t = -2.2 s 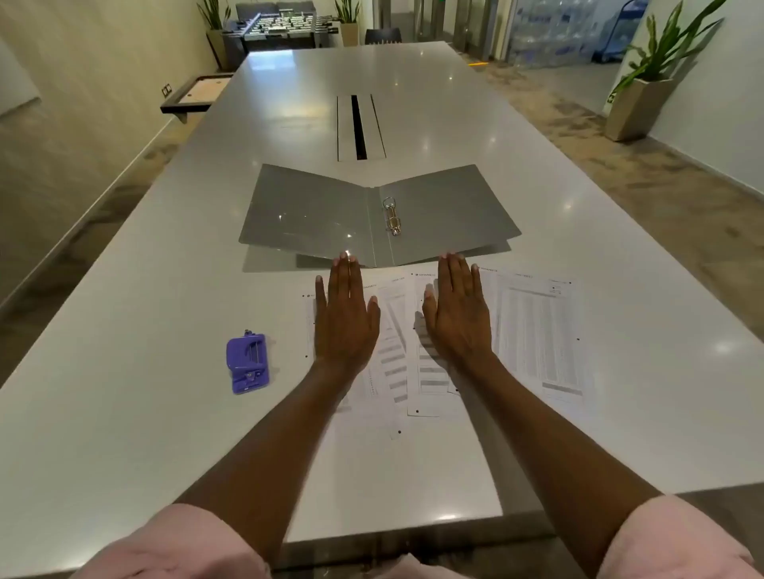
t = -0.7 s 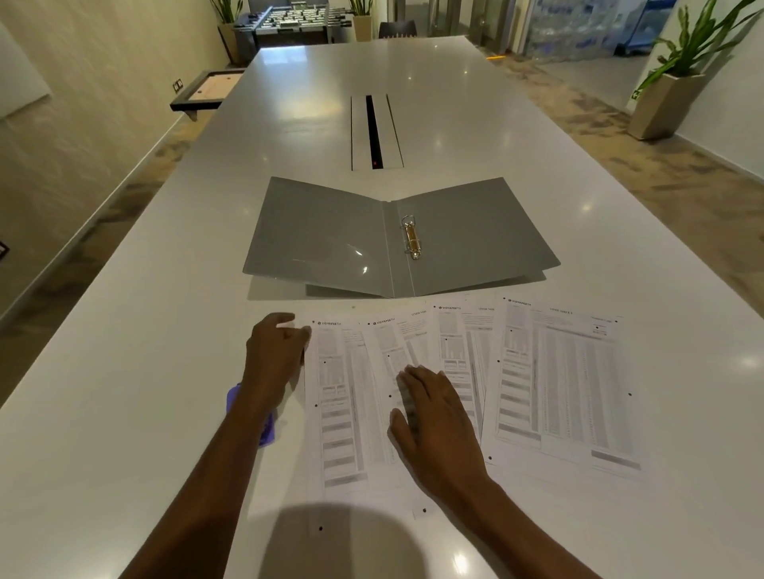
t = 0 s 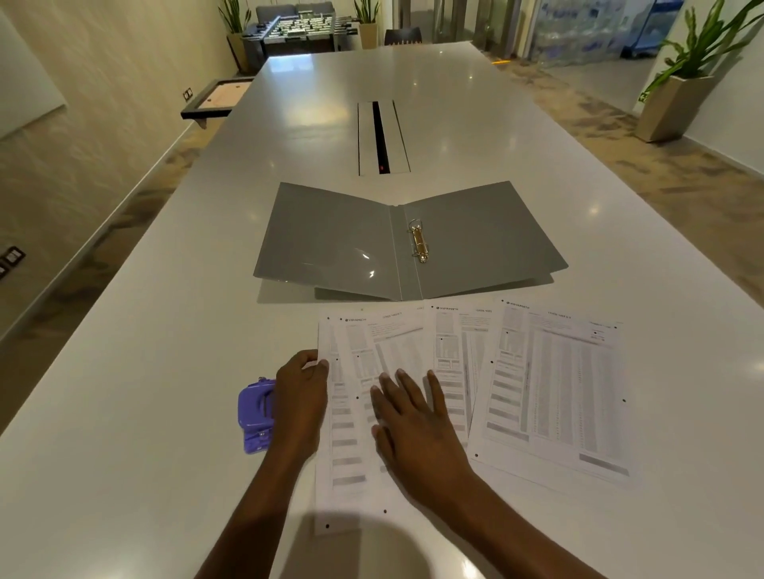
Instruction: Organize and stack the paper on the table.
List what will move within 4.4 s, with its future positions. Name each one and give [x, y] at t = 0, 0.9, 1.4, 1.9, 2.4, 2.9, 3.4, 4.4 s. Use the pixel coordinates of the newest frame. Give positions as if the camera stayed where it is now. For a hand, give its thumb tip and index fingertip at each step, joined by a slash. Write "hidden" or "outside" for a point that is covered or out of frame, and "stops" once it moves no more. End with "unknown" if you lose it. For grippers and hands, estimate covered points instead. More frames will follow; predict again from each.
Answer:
printed paper sheet: [400, 388] [346, 365] [343, 321] [410, 390] [413, 395] [406, 402] [411, 407] hidden
printed paper sheet: [554, 392] [554, 392] [554, 392] [554, 392] [555, 397] [601, 328] [588, 276] [426, 399]
left hand: [323, 360]/[329, 356] [294, 324]/[301, 315] [279, 272]/[286, 264] [375, 337]/[380, 332] [376, 346]/[382, 344] [361, 353]/[370, 351] [368, 353]/[377, 352] [378, 351]/[381, 347]
right hand: [378, 424]/[378, 391] [418, 397]/[425, 364] [480, 355]/[493, 326] [571, 348]/[599, 311] [606, 333]/[604, 327] [656, 214]/[643, 204] [683, 144]/[677, 129] [475, 308]/[474, 302]

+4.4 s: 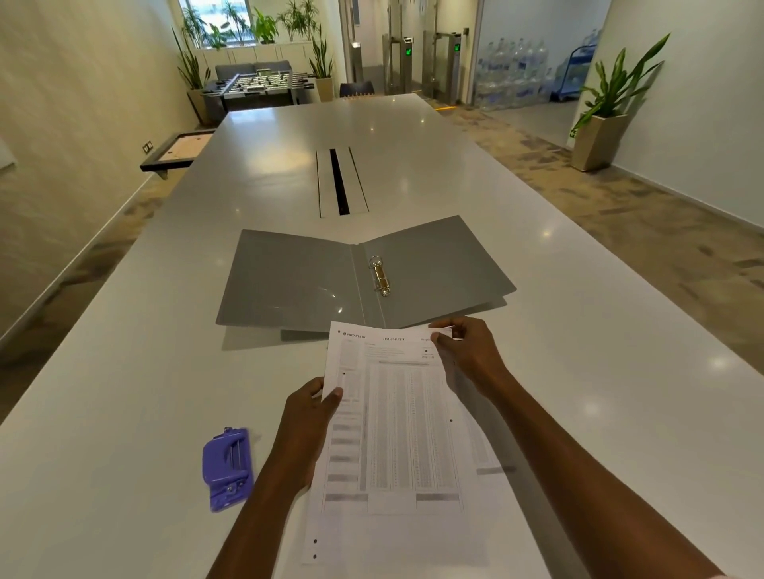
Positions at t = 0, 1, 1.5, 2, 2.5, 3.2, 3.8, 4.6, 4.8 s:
printed paper sheet: [483, 454] [483, 454] [456, 407] [502, 352] [405, 419] [380, 423] [382, 336] [387, 342] [382, 337]
printed paper sheet: [392, 430] [344, 440] [344, 438] [359, 439] [314, 467] hidden hidden hidden hidden
left hand: [344, 386]/[346, 383] [284, 402]/[270, 387] [282, 404]/[270, 390] [311, 402]/[300, 391] [300, 401]/[318, 408] [313, 392]/[305, 384] [341, 337]/[331, 313] [359, 367]/[335, 350] [353, 366]/[337, 349]
right hand: [435, 336]/[434, 330] [466, 410]/[501, 384] [493, 390]/[498, 390] [542, 294]/[542, 285] [450, 387]/[452, 382] [432, 374]/[447, 354] [440, 337]/[429, 329] [423, 366]/[427, 348] [424, 373]/[421, 369]

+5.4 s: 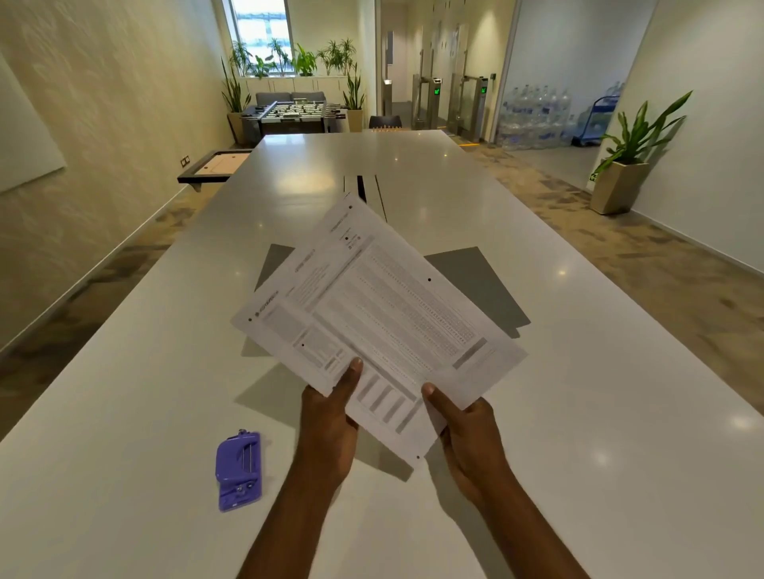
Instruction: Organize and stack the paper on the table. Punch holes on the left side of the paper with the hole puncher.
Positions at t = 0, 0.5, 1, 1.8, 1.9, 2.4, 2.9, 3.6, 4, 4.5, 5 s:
printed paper sheet: [380, 328] [398, 382] [401, 384] [392, 380] [385, 375] [381, 386] [369, 441] [336, 452] [320, 452] stops
left hand: [361, 369]/[342, 334] [332, 379]/[329, 364] [341, 407]/[326, 391] [335, 380]/[335, 368] [326, 375]/[318, 352] [305, 398]/[316, 394] [242, 432]/[245, 426] [227, 444]/[228, 452] [225, 450]/[227, 470] stops
right hand: [428, 391]/[437, 364] [464, 394]/[462, 385] [459, 416]/[461, 405] [393, 337]/[383, 317] [401, 333]/[389, 316] [426, 360]/[422, 347] [409, 423]/[405, 415] [372, 434]/[376, 435] [360, 431]/[356, 424] stops

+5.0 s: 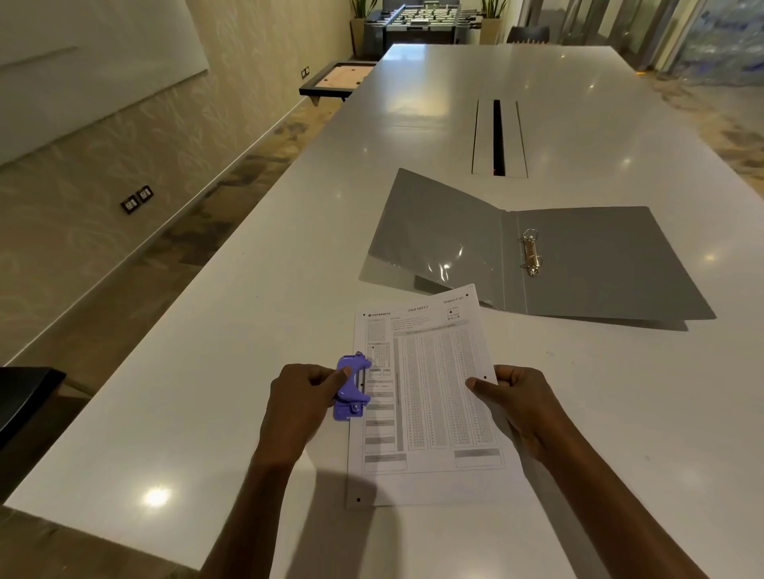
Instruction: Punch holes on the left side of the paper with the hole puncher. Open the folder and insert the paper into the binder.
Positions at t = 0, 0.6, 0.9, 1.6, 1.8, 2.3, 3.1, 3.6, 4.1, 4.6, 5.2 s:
printed paper sheet: [427, 392] [428, 387] [426, 387] [426, 388] [425, 389] [426, 392] [447, 388] [517, 374] [579, 365] [614, 351] [611, 266]
left hand: [345, 369]/[341, 385] [346, 369]/[343, 385] [346, 370]/[343, 384] [351, 369]/[346, 385] [349, 371]/[338, 381] [343, 376]/[325, 392] [350, 362]/[334, 388] [410, 329]/[408, 320] [496, 346]/[500, 339] [526, 313]/[538, 324] [550, 285]/[505, 244]
right hand: [472, 382]/[468, 376] [472, 380]/[468, 373] [470, 379]/[466, 371] [470, 379]/[466, 371] [469, 381]/[470, 383] [462, 373]/[483, 384] [491, 384]/[486, 376] [578, 381]/[570, 364] [655, 376]/[642, 355] [669, 360]/[658, 353] [652, 268]/[665, 274]

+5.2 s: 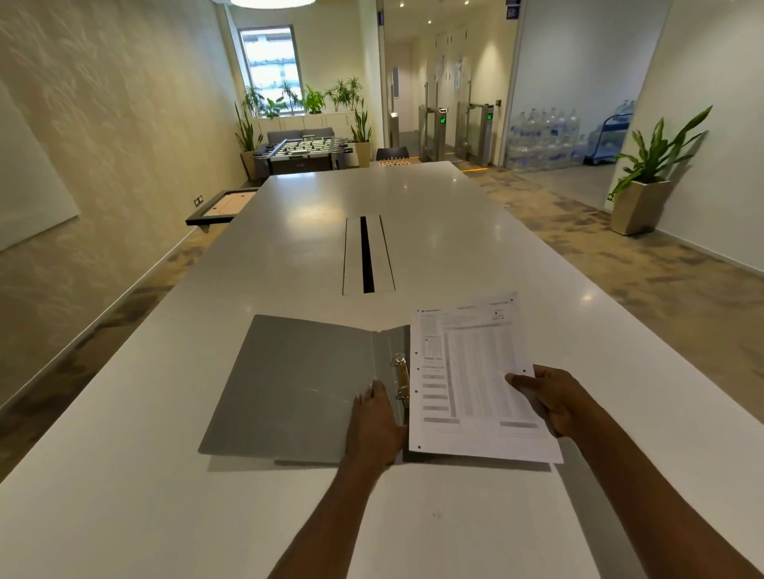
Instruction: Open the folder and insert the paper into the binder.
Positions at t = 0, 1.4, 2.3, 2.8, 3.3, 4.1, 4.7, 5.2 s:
printed paper sheet: [475, 382] [548, 578] outside outside outside outside outside outside
gray ring binder: [389, 388] [383, 578] [382, 574] [385, 572] [385, 576] [381, 569] stops
left hand: [423, 419]/[373, 378] outside/[361, 551] [397, 505]/[401, 505] [396, 511]/[397, 519] [394, 514]/[394, 514] [477, 550]/[458, 493] [457, 538]/[456, 506] [385, 502]/[380, 470]
right hand: [510, 378]/[520, 384] [596, 547]/[594, 536] [403, 502]/[395, 510] [409, 505]/[404, 516] [409, 506]/[409, 515] [612, 517]/[614, 532] [593, 518]/[615, 547] [600, 517]/[603, 525]

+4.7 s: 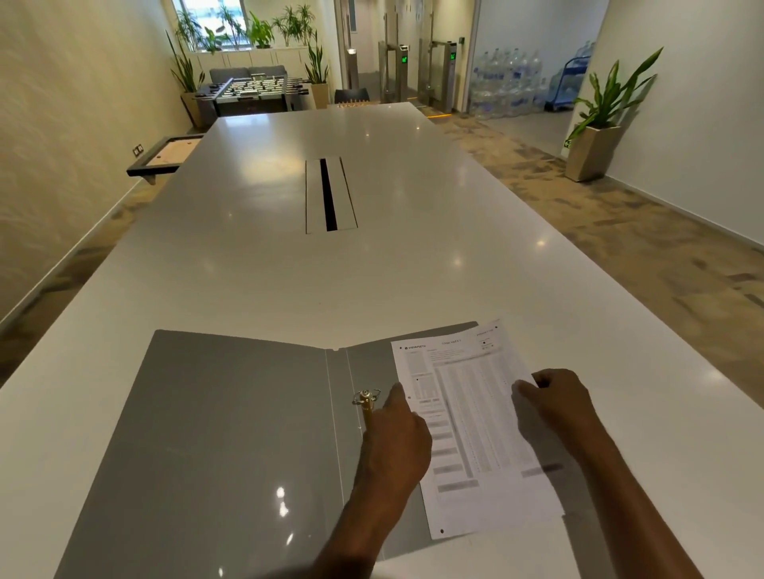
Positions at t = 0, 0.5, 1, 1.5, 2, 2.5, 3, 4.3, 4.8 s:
printed paper sheet: [469, 427] [478, 419] [457, 399] [436, 404] [442, 401] [440, 396] [445, 405] [440, 420] [437, 423]
left hand: [412, 410]/[412, 389] [352, 387]/[346, 365] [351, 360]/[364, 368] [366, 386]/[363, 382] [368, 389]/[369, 386] [348, 377]/[354, 379] [378, 436]/[380, 447] [365, 408]/[359, 416] [365, 382]/[356, 363]
right hand: [519, 388]/[533, 405] [521, 380]/[523, 384] [505, 356]/[507, 354] [483, 359]/[483, 358] [486, 352]/[484, 352] [486, 348]/[485, 348] [489, 357]/[489, 355] [485, 380]/[485, 378] [481, 371]/[481, 372]

